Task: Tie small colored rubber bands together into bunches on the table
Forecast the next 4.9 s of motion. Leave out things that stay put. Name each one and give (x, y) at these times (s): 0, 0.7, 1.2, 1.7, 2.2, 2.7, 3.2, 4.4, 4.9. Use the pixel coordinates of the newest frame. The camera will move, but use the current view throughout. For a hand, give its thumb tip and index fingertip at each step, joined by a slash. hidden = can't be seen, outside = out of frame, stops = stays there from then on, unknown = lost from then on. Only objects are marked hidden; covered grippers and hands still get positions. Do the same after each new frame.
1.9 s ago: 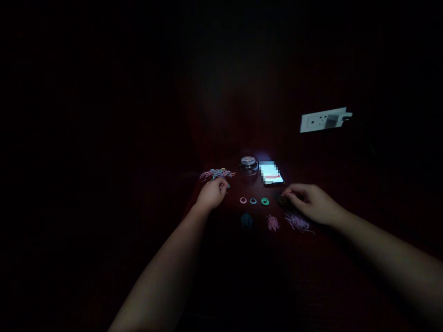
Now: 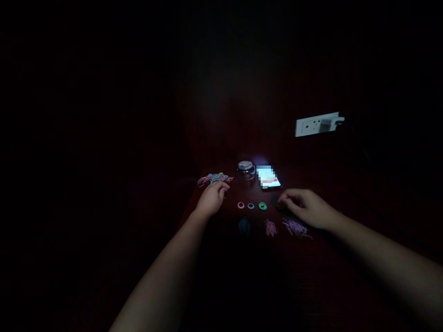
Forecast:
small blue rubber band: hidden (229, 203) (229, 203) (229, 203) (231, 204) (231, 205) (259, 204) (267, 209) (269, 210)
left hand: (225, 188)/(229, 189) (225, 188)/(228, 188) (225, 190)/(226, 191) (226, 190)/(226, 191) (230, 203)/(230, 200) (228, 203)/(231, 200) (254, 207)/(259, 202) (265, 212)/(264, 208) (265, 212)/(264, 208)
right hand: (282, 201)/(279, 205) (282, 202)/(279, 206) (281, 203)/(279, 205) (281, 203)/(279, 205) (281, 204)/(278, 206) (281, 204)/(278, 206) (271, 210)/(269, 212) (270, 211)/(267, 214) (272, 211)/(270, 211)

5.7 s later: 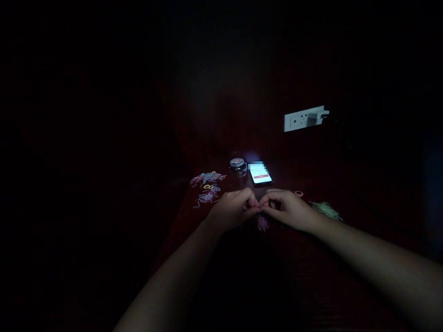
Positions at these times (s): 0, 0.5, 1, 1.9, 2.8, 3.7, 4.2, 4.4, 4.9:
small blue rubber band: (260, 207) (260, 206) (260, 207) (259, 204) (259, 202) (260, 206) (263, 206) (261, 206) (237, 212)
left hand: (259, 211)/(252, 207) (259, 211)/(251, 206) (260, 209)/(247, 204) (254, 206)/(258, 203) (254, 202)/(257, 203) (257, 204)/(256, 207) (261, 206)/(258, 209) (259, 207)/(258, 208) (234, 211)/(235, 212)
right hand: (261, 208)/(260, 209) (264, 209)/(259, 205) (264, 209)/(260, 207) (261, 206)/(262, 207) (262, 204)/(263, 206) (263, 202)/(267, 208) (260, 201)/(273, 213) (261, 203)/(268, 211) (264, 203)/(264, 204)

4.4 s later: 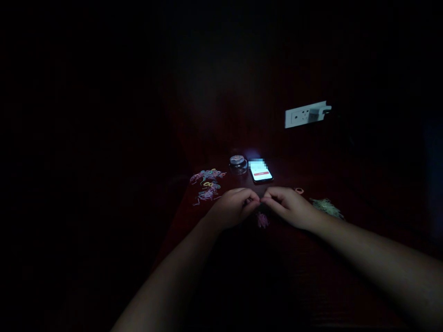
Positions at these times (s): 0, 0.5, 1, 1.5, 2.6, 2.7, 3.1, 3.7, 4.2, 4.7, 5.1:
small blue rubber band: (261, 202) (237, 209) hidden hidden hidden hidden hidden hidden hidden hidden hidden
left hand: (259, 203)/(258, 204) (234, 207)/(234, 208) (235, 216)/(239, 214) (209, 196)/(209, 196) (206, 199)/(208, 195) (206, 199)/(208, 195) (206, 195)/(206, 195) (200, 189)/(204, 187) (202, 191)/(205, 188) (206, 196)/(207, 189) (205, 190)/(204, 187)
right hand: (260, 199)/(267, 207) (264, 199)/(264, 200) (265, 200)/(264, 199) (265, 199)/(265, 198) (265, 201)/(265, 201) stops

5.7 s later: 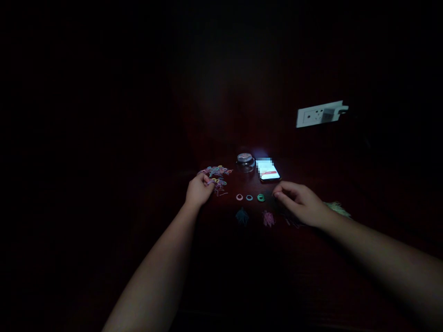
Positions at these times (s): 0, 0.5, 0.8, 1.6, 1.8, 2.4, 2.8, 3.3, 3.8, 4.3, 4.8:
lavender hair tie: (210, 183) (229, 189) (243, 190) (289, 171) (295, 174) (287, 193) (286, 194) (290, 195) hidden hidden hidden
left hand: (212, 183)/(210, 184) (227, 189)/(229, 185) (242, 189)/(242, 187) (250, 193)/(250, 194) (242, 191)/(242, 190) (241, 191)/(240, 191) (238, 189)/(237, 189) (237, 188)/(237, 189) (222, 182)/(221, 184) (214, 187)/(213, 188) (209, 196)/(208, 194)
right hand: (274, 194)/(276, 201) (287, 180)/(282, 182) (274, 193)/(273, 191) (289, 175)/(292, 178) (296, 173)/(298, 176) (289, 190)/(288, 192) (286, 192)/(285, 192) (294, 193)/(290, 193) (292, 194)/(291, 193) (293, 189)/(290, 189) (290, 183)/(288, 185)

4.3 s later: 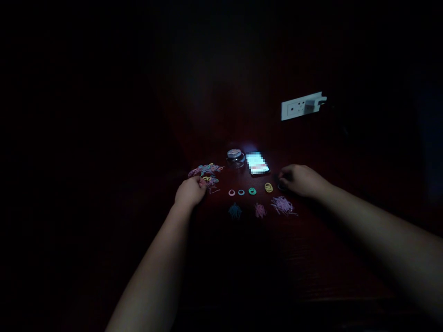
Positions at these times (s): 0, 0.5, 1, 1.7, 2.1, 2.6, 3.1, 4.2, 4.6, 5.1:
left hand: (205, 185)/(205, 187) (201, 195)/(200, 193) (196, 189)/(197, 190) (208, 188)/(208, 190) (215, 186)/(216, 186) (215, 186)/(216, 188) (191, 184)/(194, 184) (196, 196)/(199, 192) (196, 197)/(198, 197) (194, 180)/(197, 182)
right hand: (282, 180)/(279, 180) (278, 174)/(277, 177) (275, 175)/(274, 178) (270, 179)/(271, 182) (270, 179)/(270, 183) (269, 180)/(269, 184) (269, 181)/(268, 184) stops

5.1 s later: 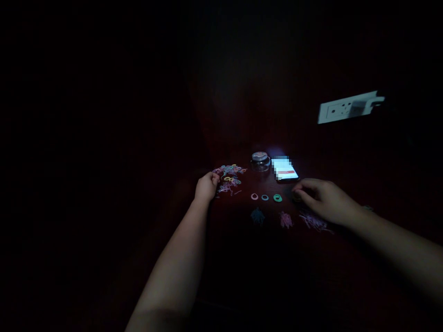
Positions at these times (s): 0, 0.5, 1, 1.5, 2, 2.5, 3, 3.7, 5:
small pink rubber band: hidden (222, 183) (221, 180) (224, 174) (277, 191) (285, 193) (283, 207) (283, 207) hidden
left hand: (218, 179)/(220, 181) (224, 182)/(226, 180) (222, 183)/(223, 181) (224, 175)/(224, 174) (276, 191)/(272, 189) (283, 194)/(281, 193) (279, 196)/(278, 195) (279, 199)/(279, 199) (289, 208)/(288, 207)
right hand: (296, 192)/(295, 195) (294, 192)/(294, 196) (295, 191)/(294, 196) (296, 190)/(295, 196) (288, 197)/(281, 193) (292, 194)/(288, 196) (293, 208)/(281, 212) (293, 206)/(282, 209) (306, 187)/(302, 189)

